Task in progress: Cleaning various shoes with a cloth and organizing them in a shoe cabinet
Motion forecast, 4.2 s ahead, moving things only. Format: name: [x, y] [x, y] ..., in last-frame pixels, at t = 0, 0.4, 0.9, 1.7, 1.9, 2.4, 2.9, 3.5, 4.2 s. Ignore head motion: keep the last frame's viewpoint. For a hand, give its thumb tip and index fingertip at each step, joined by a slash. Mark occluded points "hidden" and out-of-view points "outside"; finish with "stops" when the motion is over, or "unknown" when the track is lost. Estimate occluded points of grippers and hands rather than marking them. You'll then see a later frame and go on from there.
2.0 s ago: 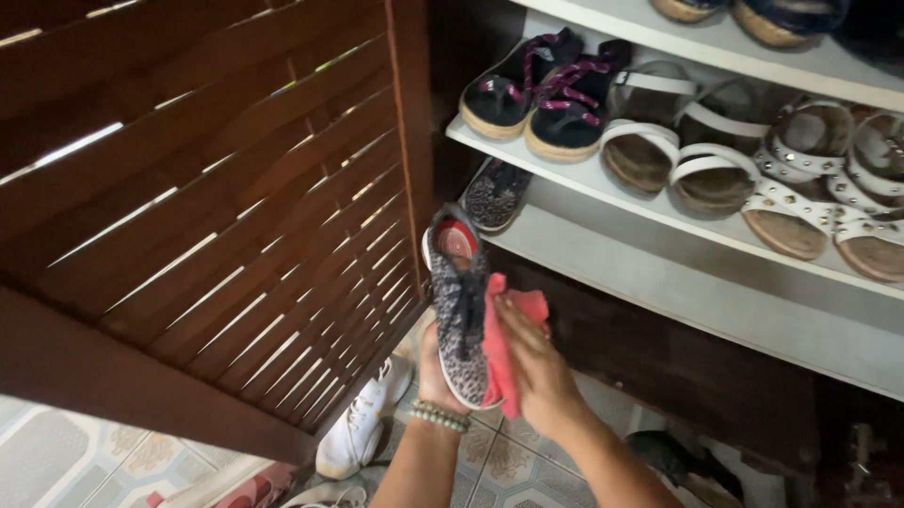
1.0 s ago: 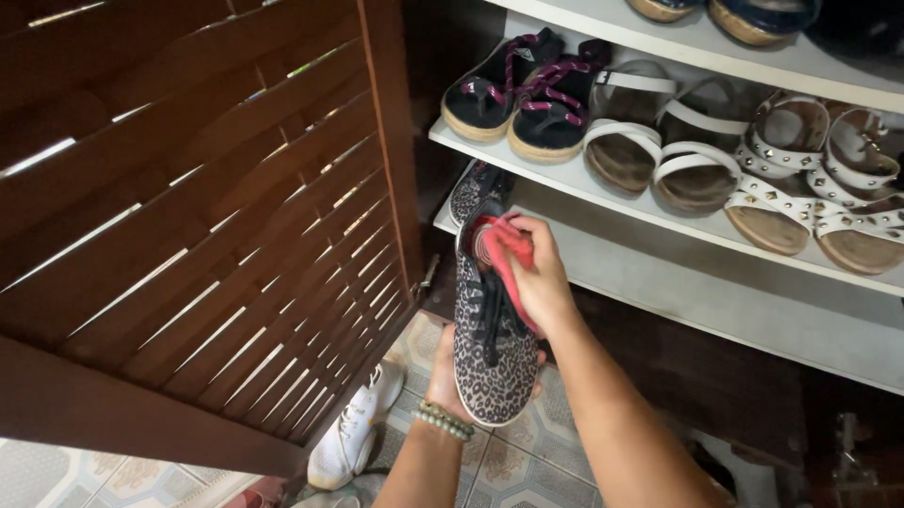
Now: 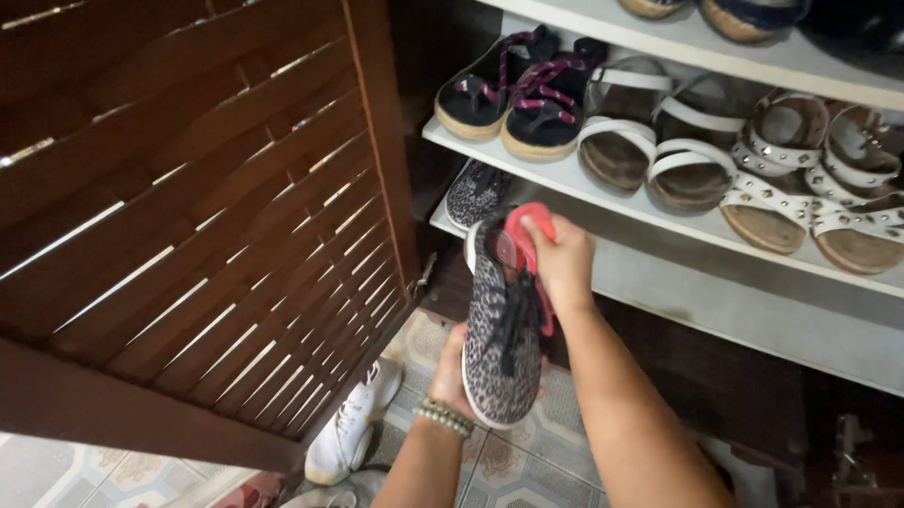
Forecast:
leopard-print sneaker: [501, 322] [460, 308] [461, 273] [503, 324] [512, 320] [523, 306] [522, 252] [522, 224] [536, 207]
red cleaning cloth: [528, 247] [511, 319] [530, 317] [544, 364] [561, 365] [549, 418] [520, 341] [521, 302] [525, 289]
left hand: [478, 318]/[527, 325] [439, 317]/[475, 303] [452, 305]/[483, 280] [475, 321]/[501, 320] [491, 316]/[527, 326] [494, 304]/[524, 305] [486, 287]/[485, 282] [509, 271]/[489, 252] [492, 290]/[486, 264]
right hand: [525, 223]/[528, 223] [496, 339]/[488, 317] [442, 341]/[437, 300] [547, 297]/[543, 270] [561, 299]/[543, 293] [559, 365]/[542, 353] [532, 296]/[531, 284] [525, 272]/[541, 257] [528, 261]/[541, 255]

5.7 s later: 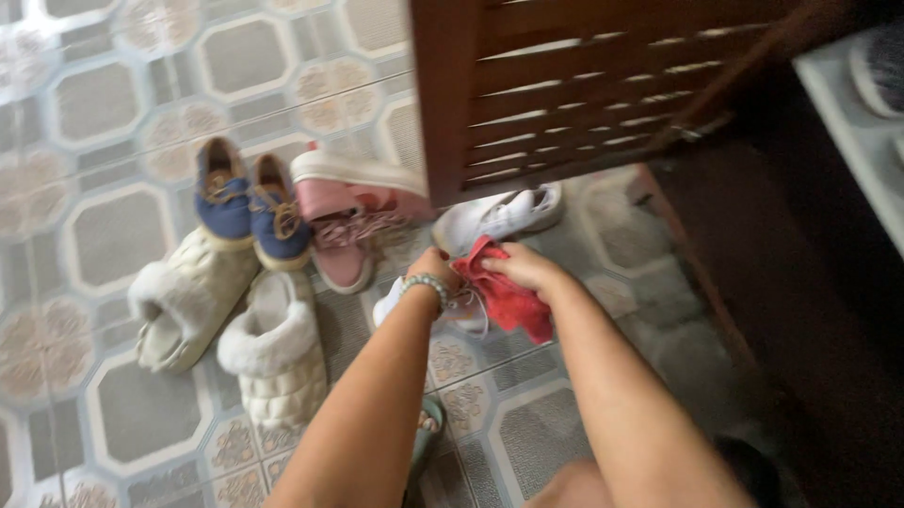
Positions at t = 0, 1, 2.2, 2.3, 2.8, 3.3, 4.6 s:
red cleaning cloth: [503, 291] outside outside outside outside outside outside
white athletic sneaker: [435, 306] outside outside outside outside outside outside
left hand: [458, 265]/[443, 260] [821, 294]/[832, 220] [879, 256]/[868, 244] [863, 243]/[863, 254] [894, 288]/[901, 202] outside outside
right hand: [482, 261]/[480, 260] outside outside outside outside outside outside

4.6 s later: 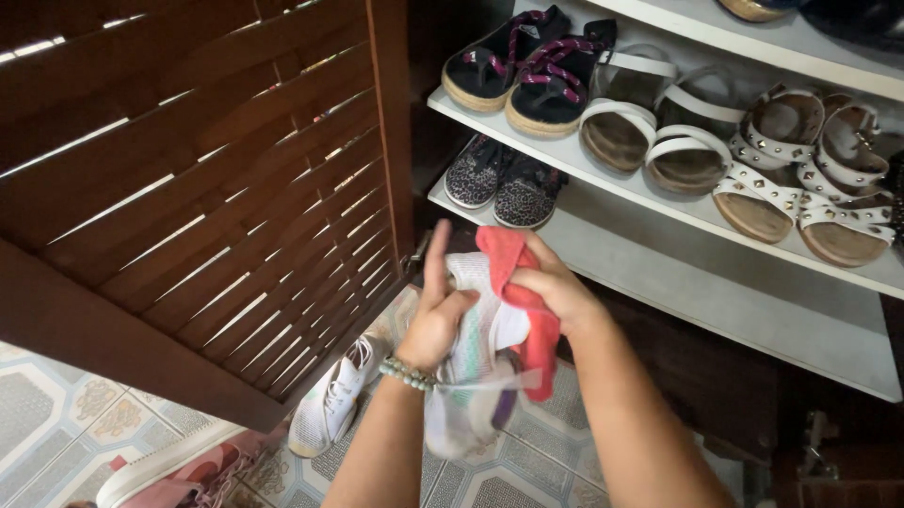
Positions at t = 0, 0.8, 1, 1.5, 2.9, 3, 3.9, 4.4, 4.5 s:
red cleaning cloth: [520, 299] [497, 332] [502, 346] [495, 361] [523, 284] [543, 288] [586, 368] [638, 372] [642, 356]
white athletic sneaker: [473, 346] [449, 328] [452, 325] [472, 312] [492, 299] [490, 305] [530, 289] [598, 270] [607, 269]
left hand: [473, 297]/[456, 224] [473, 267]/[431, 238] [480, 282]/[441, 234] [467, 289]/[448, 236] [477, 303]/[480, 279] [478, 307]/[479, 279] [503, 297]/[536, 278] [613, 336]/[607, 283] [628, 346]/[623, 299]
right hand: [507, 272]/[495, 232] [497, 309]/[501, 283] [506, 287]/[503, 266] [506, 295]/[487, 288] [526, 294]/[534, 242] [538, 284]/[540, 244] [606, 316]/[594, 310] [661, 339]/[652, 322] [650, 335]/[645, 314]

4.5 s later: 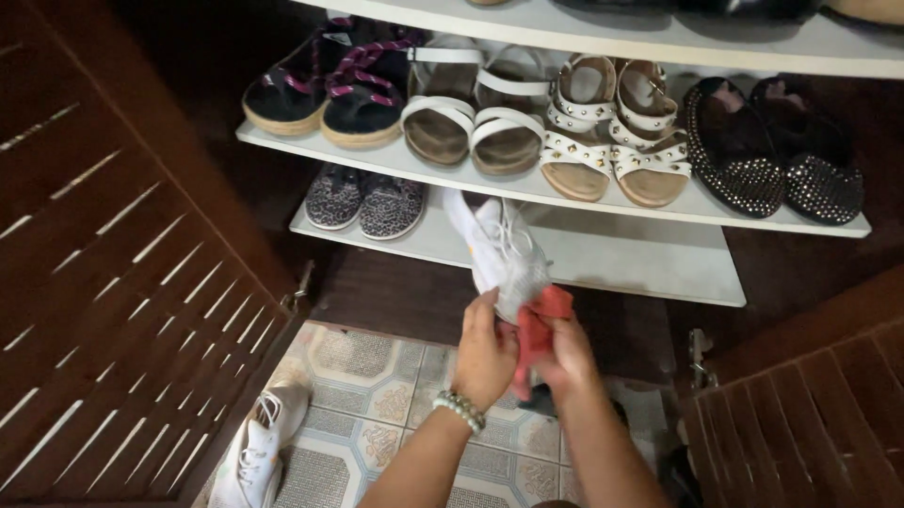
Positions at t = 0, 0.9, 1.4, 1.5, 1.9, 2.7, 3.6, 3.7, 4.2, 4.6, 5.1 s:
red cleaning cloth: [537, 332] [508, 291] [483, 314] [454, 334] [339, 421] [337, 439] [376, 388] [393, 373] [372, 338] [382, 297] [364, 316]
white athletic sneaker: [499, 254] [513, 227] [519, 220] stops
white athletic sneaker: [258, 449] [258, 449] [258, 449] [258, 449] [258, 449] [263, 480] [298, 449] [313, 439] [361, 401] [417, 384] [410, 400]
left hand: [508, 331]/[492, 287] [498, 263]/[491, 231] [448, 316]/[436, 279] [420, 348]/[410, 319] [315, 431]/[321, 430] [268, 482]/[275, 483] [278, 471]/[285, 448] [292, 448]/[288, 429] [330, 352]/[327, 350] [374, 350]/[363, 347] [329, 320]/[357, 302]
right hand: [538, 310]/[531, 291] [510, 259]/[508, 255] [489, 277]/[484, 278] [457, 288]/[446, 292] [369, 348]/[372, 341] [332, 397]/[332, 389] [381, 345]/[379, 342] [399, 332]/[394, 334] [385, 389]/[370, 356] [380, 302]/[380, 272] [357, 328]/[357, 281]

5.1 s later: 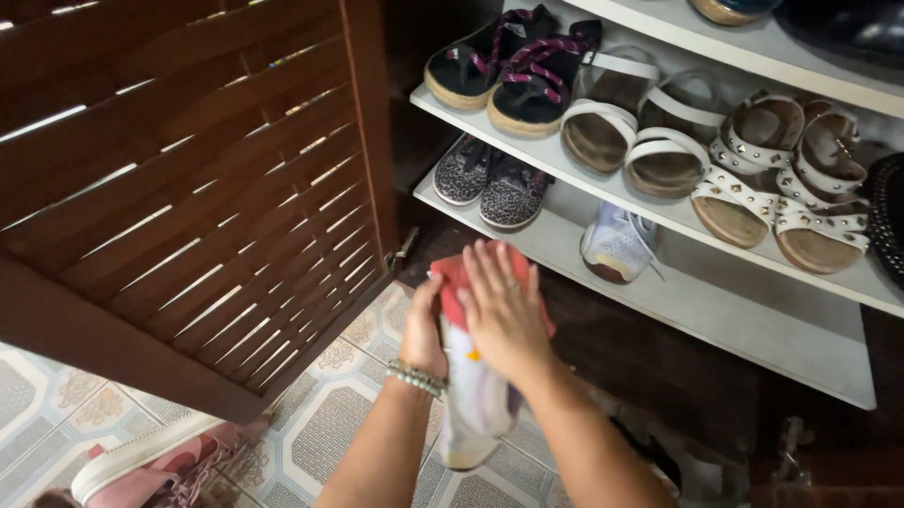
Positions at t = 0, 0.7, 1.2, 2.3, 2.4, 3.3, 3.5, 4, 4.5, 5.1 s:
red cleaning cloth: [473, 282] [492, 278] [548, 314] [518, 352] [510, 357] [478, 349] [473, 344] [477, 361] [480, 357] [561, 294]
white athletic sneaker: [475, 374] [493, 366] [487, 356] [471, 312] [462, 302] [414, 314] [407, 318] [407, 318] [413, 325] [481, 307]
left hand: [438, 276]/[464, 268] [479, 295]/[475, 286] [476, 321]/[477, 281] [460, 286]/[470, 285] [455, 285]/[462, 281] [446, 278]/[442, 273] [449, 279]/[444, 286] [452, 279]/[444, 281] [454, 276]/[448, 280] [457, 264]/[458, 263]
right hand: [465, 291]/[474, 248] [504, 257]/[508, 247] [523, 258]/[502, 266] [509, 286]/[500, 277] [507, 286]/[499, 284] [471, 343]/[481, 288] [453, 369]/[477, 291] [470, 341]/[481, 304] [465, 348]/[473, 285] [618, 269]/[586, 259]

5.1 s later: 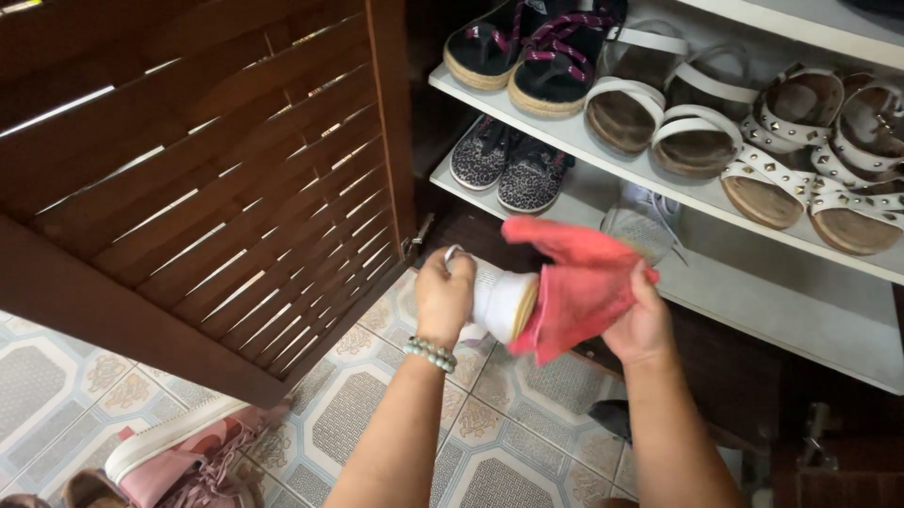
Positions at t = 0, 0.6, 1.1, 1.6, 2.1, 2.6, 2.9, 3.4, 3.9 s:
red cleaning cloth: [572, 285] [538, 295] [540, 293] [560, 242] [614, 285] [607, 288] [539, 277] [596, 359] [596, 401]
white athletic sneaker: [487, 299] [496, 280] [508, 278] [511, 293] [533, 318] [523, 289] [486, 274] [512, 255] [592, 241]
left hand: [465, 256]/[467, 255] [472, 265]/[478, 281] [489, 283]/[497, 275] [501, 290]/[502, 275] [513, 327]/[525, 314] [476, 294]/[497, 281] [475, 285]/[486, 274] [484, 266]/[497, 261] [591, 266]/[573, 215]
right hand: [631, 260]/[597, 249] [506, 346]/[528, 293] [536, 307]/[522, 277] [545, 259]/[564, 223] [612, 224]/[584, 230] [649, 231]/[620, 234] [537, 265]/[539, 240] [611, 272]/[589, 267] [615, 318]/[611, 321]

